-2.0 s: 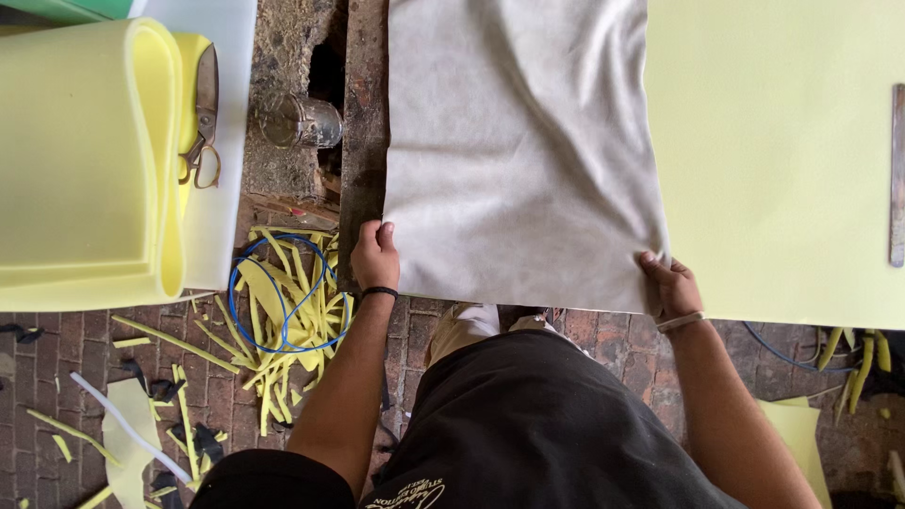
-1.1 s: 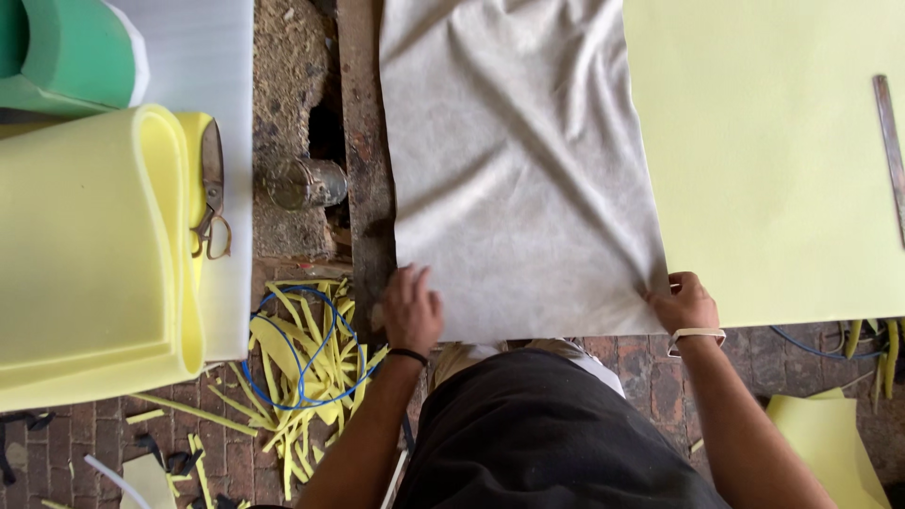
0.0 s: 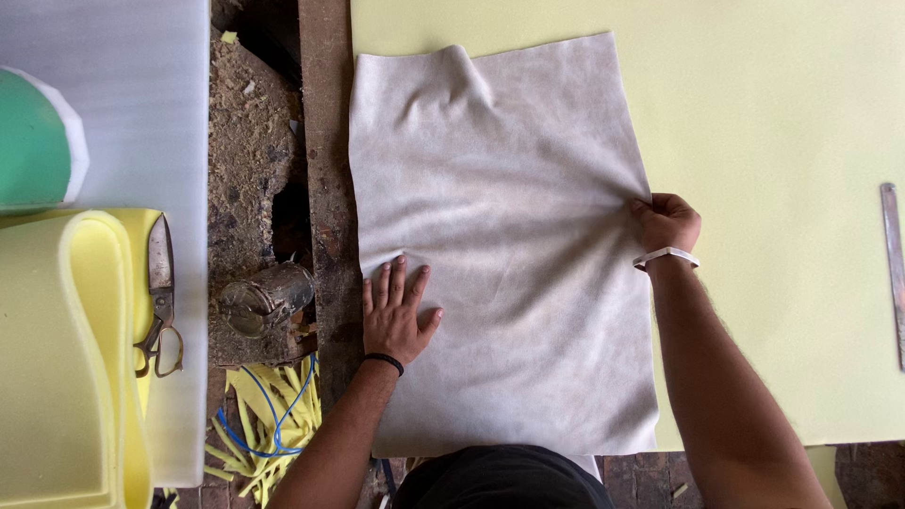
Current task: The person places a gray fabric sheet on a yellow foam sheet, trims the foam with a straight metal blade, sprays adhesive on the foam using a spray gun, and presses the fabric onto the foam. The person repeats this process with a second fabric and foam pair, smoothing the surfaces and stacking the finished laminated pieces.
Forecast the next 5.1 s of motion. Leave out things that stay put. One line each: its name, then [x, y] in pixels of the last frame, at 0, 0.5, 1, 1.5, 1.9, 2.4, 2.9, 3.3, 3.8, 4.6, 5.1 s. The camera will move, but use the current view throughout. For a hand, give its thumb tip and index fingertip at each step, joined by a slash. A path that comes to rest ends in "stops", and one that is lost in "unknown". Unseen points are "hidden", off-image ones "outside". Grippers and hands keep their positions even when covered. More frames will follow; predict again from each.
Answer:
gray fabric sheet: [502, 247] [504, 240] [456, 198] [495, 222] [495, 222] [495, 222] [474, 170] [475, 162] [470, 159] [490, 183] [412, 175]
left hand: [440, 306]/[423, 262] [449, 289]/[430, 244] [588, 317]/[600, 267] [469, 293]/[461, 247] [440, 252]/[417, 211] [426, 242]/[405, 203] [417, 228]/[392, 187] [414, 223]/[386, 182] [422, 83]/[400, 43] [415, 27]/outside [415, 27]/outside
right hand: [636, 199]/[642, 199] [651, 234]/[653, 233] [617, 348]/[642, 338] [590, 351]/[581, 337] [534, 270]/[526, 243] [416, 120]/[412, 85] [337, 40]/[338, 28] [343, 35]/[352, 24] [411, 7]/outside [601, 4]/[619, 5] [443, 147]/[446, 106]

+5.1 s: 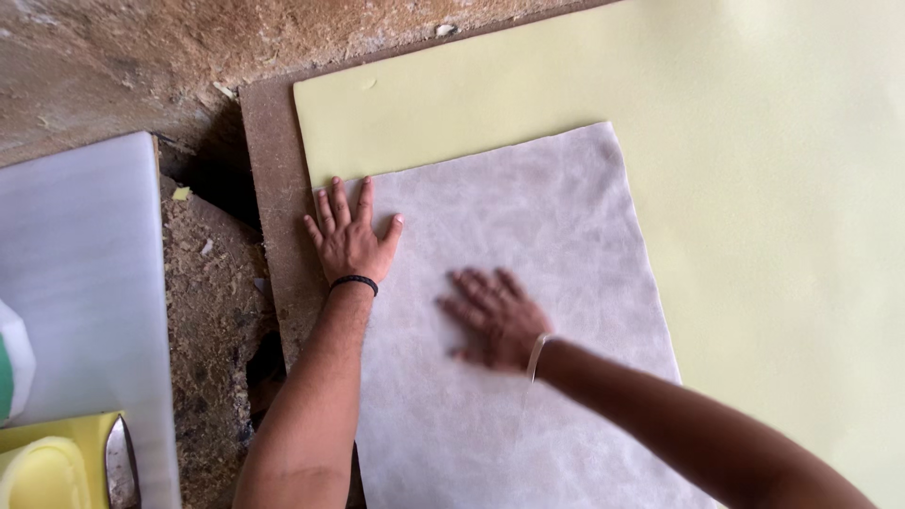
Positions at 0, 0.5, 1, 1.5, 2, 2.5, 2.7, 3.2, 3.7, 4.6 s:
straight metal blade: outside outside outside outside [735, 257] [564, 234] [545, 192] [543, 183] [549, 174] [566, 242]
left hand: [402, 216]/[365, 177] [407, 207]/[365, 169] [481, 303]/[448, 257] outside outside/[505, 487] [507, 331]/[476, 289] [529, 232]/[510, 188] [551, 166]/[533, 127] [549, 168]/[533, 126] [556, 189]/[546, 143]
right hand: [453, 352]/[449, 295] [526, 257]/[548, 202] [627, 481]/[674, 432] [698, 495]/[736, 456] [804, 410]/[815, 390] [636, 372]/[638, 346] [603, 301]/[612, 271] [585, 265]/[589, 233] [581, 257]/[585, 227] [608, 345]/[609, 312]

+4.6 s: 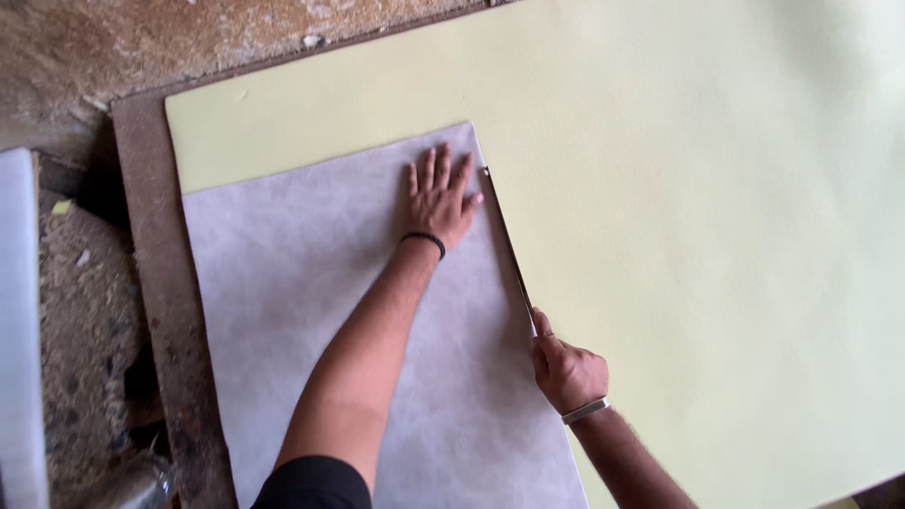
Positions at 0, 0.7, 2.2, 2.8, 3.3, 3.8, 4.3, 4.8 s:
straight metal blade: [512, 254] [556, 501] [275, 269] [182, 171] [273, 155] [386, 141] [548, 107] [619, 176]
left hand: [481, 193]/[468, 150] outside/[510, 463] [268, 288]/[234, 249] [236, 210]/[178, 193] [238, 209]/[178, 191] [243, 213]/[181, 191] [242, 223]/[178, 199] [331, 322]/[287, 290]
right hand: [537, 342]/[536, 309] outside/[566, 501] [409, 269]/[405, 266] [301, 150]/[296, 149] [382, 133]/[373, 137] [494, 120]/[478, 124] [643, 87]/[634, 92] [626, 273]/[628, 262]

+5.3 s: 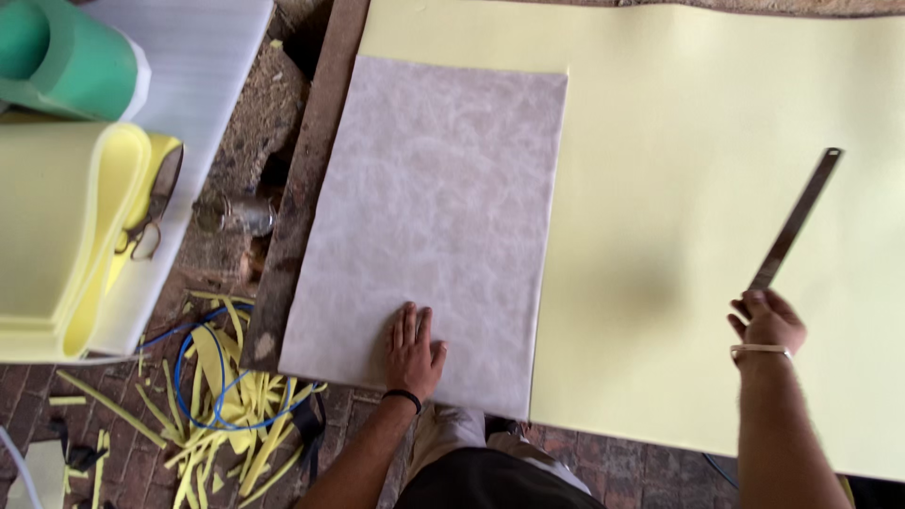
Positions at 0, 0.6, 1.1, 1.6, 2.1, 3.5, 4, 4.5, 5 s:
gray fabric sheet: [431, 226] [431, 226] [455, 215] [453, 227] [448, 242] [521, 247] [507, 248] [510, 257] [585, 267]
straight metal blade: [795, 223] [811, 274] stops
cut yellow foam rectangle: hidden hidden hidden hidden [447, 270] [514, 255] [495, 250] [430, 245] [430, 245]
left hand: [444, 343]/[425, 307] [477, 377]/[475, 387] [486, 385]/[487, 391] [485, 385]/[486, 397] [486, 372]/[488, 369] [338, 283]/[334, 288] [329, 286]/[317, 283] [374, 268]/[371, 262] [586, 301]/[588, 284]
right hand: [748, 293]/[751, 290] [591, 369]/[589, 361] [591, 375]/[586, 368] [591, 376]/[585, 370] [590, 363]/[582, 359] [541, 408]/[533, 416] [451, 352]/[449, 337] [538, 315]/[541, 295] [638, 311]/[611, 317]

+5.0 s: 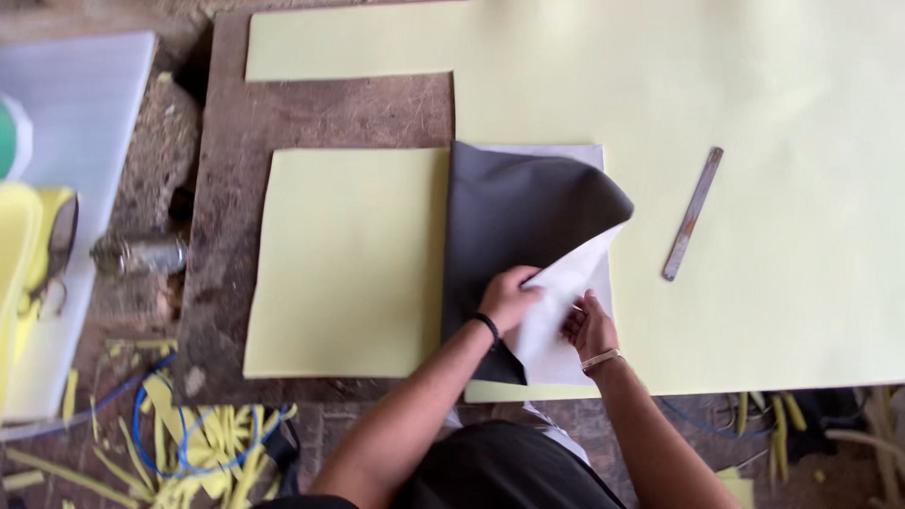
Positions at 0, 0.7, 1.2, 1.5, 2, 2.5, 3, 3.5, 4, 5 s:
gray fabric sheet: [534, 254] [562, 331] stops
metal spray gun: [141, 254] [141, 254] [141, 254] [141, 254] [120, 258] outside [344, 252] [490, 181] [467, 169] [398, 337]
blue air hose: [198, 424] [198, 424] [198, 424] [198, 424] [198, 424] [261, 447] [432, 423] [457, 404] [433, 407] [466, 426]
left hand: [541, 290]/[540, 273] [408, 391]/[404, 381] [242, 385]/[234, 381] [228, 291]/[175, 281] [182, 266]/[134, 258] [19, 321]/outside [360, 298]/[266, 257] [432, 428]/[430, 443] [400, 453]/[398, 454] [417, 469]/[402, 462]
right hand: [590, 290]/[566, 299] [517, 289]/[517, 268] [368, 314]/[370, 294] [317, 334]/[335, 266] [320, 329]/[335, 260] [286, 348]/[294, 289] [362, 303]/[380, 264] [482, 226]/[489, 226] [459, 216]/[463, 218] [442, 369]/[444, 366]

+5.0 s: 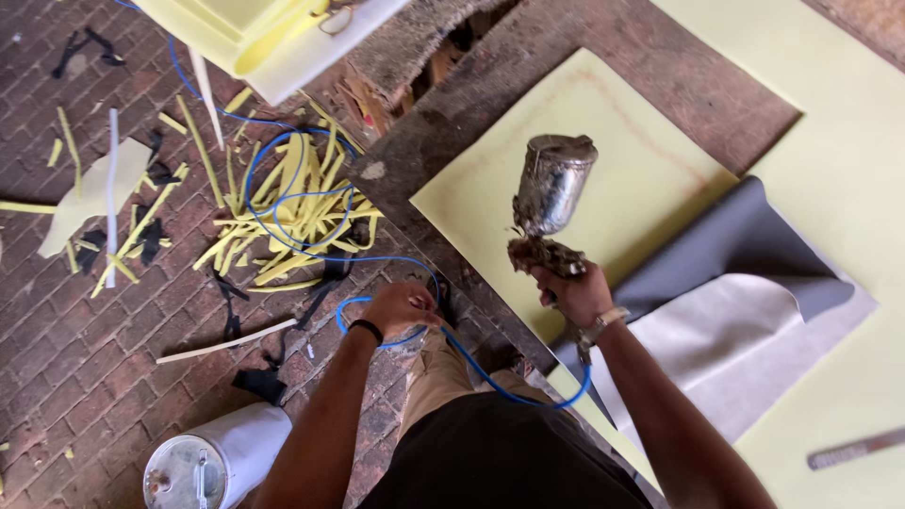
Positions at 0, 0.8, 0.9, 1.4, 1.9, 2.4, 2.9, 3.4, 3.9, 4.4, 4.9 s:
metal spray gun: [549, 212] [661, 199] [705, 191] [726, 194] [748, 230] [811, 186] [701, 242] [609, 233] [596, 126] [469, 34] [456, 41]
blue air hose: [460, 346] [470, 332] [470, 325] [487, 322] [493, 324] [489, 314] [506, 343] [472, 333] [403, 290] [397, 259] [336, 233]
left hand: [439, 325]/[430, 311] [465, 320]/[455, 301] [464, 314]/[451, 296] [484, 313]/[471, 293] [496, 321]/[485, 298] [491, 308]/[476, 288] [518, 330]/[512, 302] [468, 302]/[464, 278] [391, 176]/[403, 170] [438, 127]/[442, 88] [409, 104]/[424, 98]
right hand: [538, 274]/[537, 274] [614, 252]/[617, 255] [643, 244]/[657, 236] [655, 257]/[674, 236] [689, 280]/[711, 263] [722, 237]/[735, 232] [663, 295]/[664, 301] [590, 285]/[589, 286] [536, 152]/[545, 152] [430, 81]/[464, 72] [452, 152]/[455, 155]

